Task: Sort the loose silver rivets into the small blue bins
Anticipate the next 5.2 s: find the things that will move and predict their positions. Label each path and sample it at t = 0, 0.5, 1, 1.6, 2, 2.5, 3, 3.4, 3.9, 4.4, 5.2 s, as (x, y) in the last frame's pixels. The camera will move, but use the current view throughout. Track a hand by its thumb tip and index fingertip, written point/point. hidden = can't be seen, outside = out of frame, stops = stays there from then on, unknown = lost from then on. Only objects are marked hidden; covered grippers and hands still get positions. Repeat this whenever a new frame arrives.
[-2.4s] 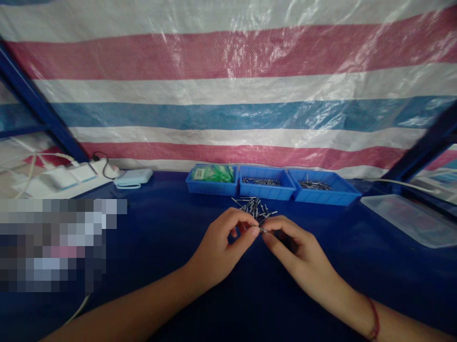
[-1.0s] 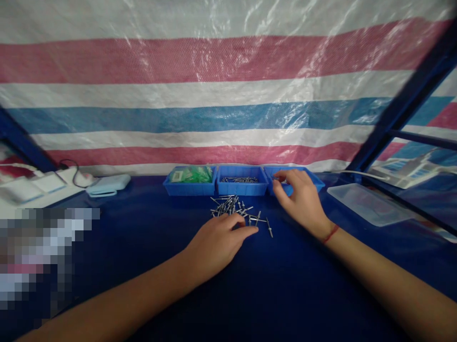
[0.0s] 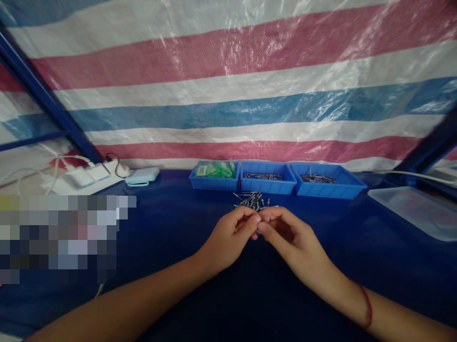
silver rivet: (258, 223) (260, 220) (259, 221) (252, 216) (326, 175) hidden hidden hidden hidden hidden hidden
silver rivet: (286, 218) (286, 218) (286, 218) (286, 218) (286, 218) (287, 219) (273, 209) (271, 207) (271, 206) (264, 206) (316, 164)
left hand: (259, 219)/(260, 229) (265, 226)/(266, 232) (265, 229)/(265, 230) (257, 223)/(253, 214) (260, 227)/(259, 219) (280, 220)/(278, 217) (265, 213)/(267, 216) (267, 213)/(270, 216) (267, 211)/(269, 212) (267, 211)/(268, 210) (270, 219)/(274, 209)
right hand: (259, 227)/(258, 222) (262, 222)/(260, 223) (262, 222)/(258, 221) (262, 219)/(258, 227) (318, 174)/(318, 171) (308, 182)/(302, 176) (276, 212)/(271, 211) (273, 207)/(270, 210) (274, 206)/(271, 208) (275, 207)/(269, 207) (319, 168)/(314, 173)

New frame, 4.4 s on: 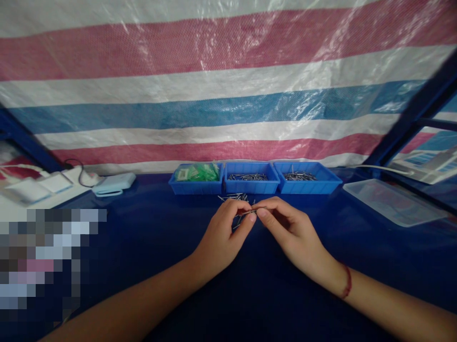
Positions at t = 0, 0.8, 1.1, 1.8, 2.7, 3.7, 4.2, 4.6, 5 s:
silver rivet: (248, 212) (297, 164) hidden hidden hidden hidden hidden hidden hidden
silver rivet: (282, 229) (282, 229) (282, 229) (262, 229) (253, 208) (252, 200) hidden hidden hidden
left hand: (251, 216)/(253, 215) (255, 224)/(258, 213) (287, 257)/(293, 242) (257, 235)/(257, 233) (254, 215)/(257, 218) (251, 213)/(248, 203) (264, 232)/(275, 222) (262, 230)/(257, 231) (254, 225)/(250, 224)
right hand: (258, 212)/(253, 213) (299, 168)/(296, 173) (291, 174)/(290, 173) (274, 194)/(269, 193) (258, 211)/(254, 210) (267, 200)/(264, 208) (294, 176)/(291, 170) (276, 195)/(270, 191) (269, 201)/(263, 197)

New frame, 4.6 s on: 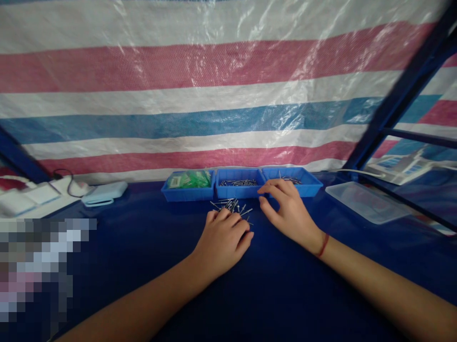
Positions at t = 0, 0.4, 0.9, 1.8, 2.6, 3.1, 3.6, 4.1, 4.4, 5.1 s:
silver rivet: hidden hidden (238, 232) (238, 232) (238, 232) (241, 238) (238, 229) (240, 220) (239, 220) (241, 213)
left hand: (251, 232)/(247, 234) (244, 228)/(240, 228) (234, 212)/(236, 217) (239, 216)/(242, 215) (240, 215)/(238, 218) (245, 242)/(243, 238) (235, 228)/(234, 231) (237, 219)/(236, 222) (236, 217)/(236, 221) (234, 214)/(236, 217)
right hand: (262, 199)/(257, 195) (257, 204)/(251, 202) (250, 212)/(246, 208) (248, 213)/(245, 212) (247, 213)/(244, 215) (288, 178)/(290, 175) (243, 233)/(244, 239) (238, 225)/(238, 232) (239, 227)/(238, 233) (244, 216)/(240, 215)

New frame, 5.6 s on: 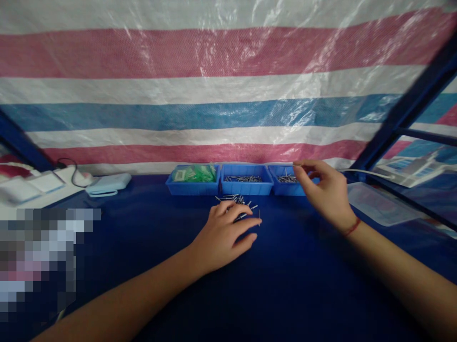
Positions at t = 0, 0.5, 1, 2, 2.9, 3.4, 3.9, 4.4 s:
silver rivet: (260, 219) (260, 236) (249, 211) (246, 213) (242, 208) (295, 170) hidden hidden
left hand: (254, 234)/(261, 220) (258, 239)/(255, 239) (242, 217)/(251, 213) (246, 218)/(247, 220) (242, 213)/(241, 206) (227, 209)/(236, 200) (233, 217)/(233, 218) (243, 216)/(247, 214)
right hand: (293, 171)/(291, 168) (280, 185)/(276, 177) (262, 201)/(256, 196) (249, 214)/(249, 215) (251, 212)/(247, 215) (296, 169)/(296, 184) (259, 203)/(267, 217) (250, 220)/(244, 222)

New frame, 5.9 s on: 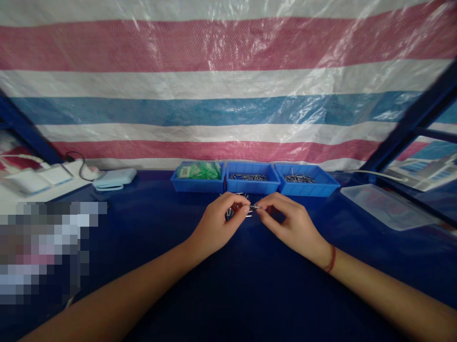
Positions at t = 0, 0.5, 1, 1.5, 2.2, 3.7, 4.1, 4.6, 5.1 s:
silver rivet: (256, 207) (296, 172) hidden hidden hidden hidden hidden hidden hidden
silver rivet: (248, 216) (248, 216) (248, 216) (249, 215) (252, 212) (315, 168) hidden hidden hidden
left hand: (246, 208)/(250, 207) (241, 210)/(245, 201) (238, 219)/(240, 218) (244, 215)/(244, 215) (248, 211)/(249, 213) (238, 205)/(242, 198) (235, 214)/(228, 211) (222, 212)/(227, 213) (233, 214)/(233, 216)
right hand: (260, 211)/(256, 212) (296, 178)/(293, 180) (284, 188)/(281, 187) (254, 220)/(249, 223) (254, 217)/(250, 221) (314, 169)/(313, 171) (289, 184)/(286, 182) (270, 202)/(266, 200) (264, 210)/(260, 210)

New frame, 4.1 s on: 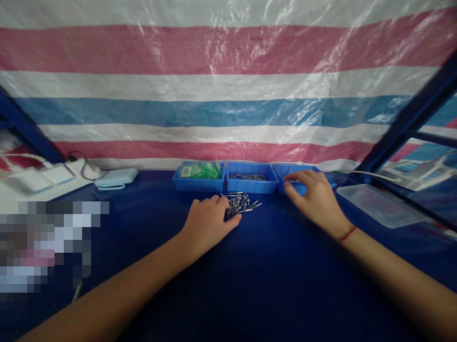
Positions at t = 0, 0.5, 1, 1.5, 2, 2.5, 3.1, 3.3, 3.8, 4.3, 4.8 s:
silver rivet: hidden hidden (235, 210) (252, 211) (256, 208) (255, 209) (247, 207) (259, 188) hidden hidden hidden
left hand: (236, 212)/(228, 209) (222, 211)/(227, 212) (234, 212)/(234, 214) (252, 210)/(252, 210) (255, 214)/(257, 214) (256, 215)/(258, 217) (250, 210)/(249, 208) (250, 209)/(245, 201) (237, 205)/(239, 201) (241, 213)/(238, 212) (239, 206)/(238, 209)
right hand: (287, 183)/(284, 181) (269, 201)/(265, 199) (263, 208)/(259, 208) (251, 220)/(247, 219) (259, 209)/(258, 210) (259, 211)/(258, 212) (257, 211)/(252, 211) (271, 192)/(268, 198) (289, 183)/(295, 174) (265, 205)/(262, 197) (260, 210)/(256, 206)

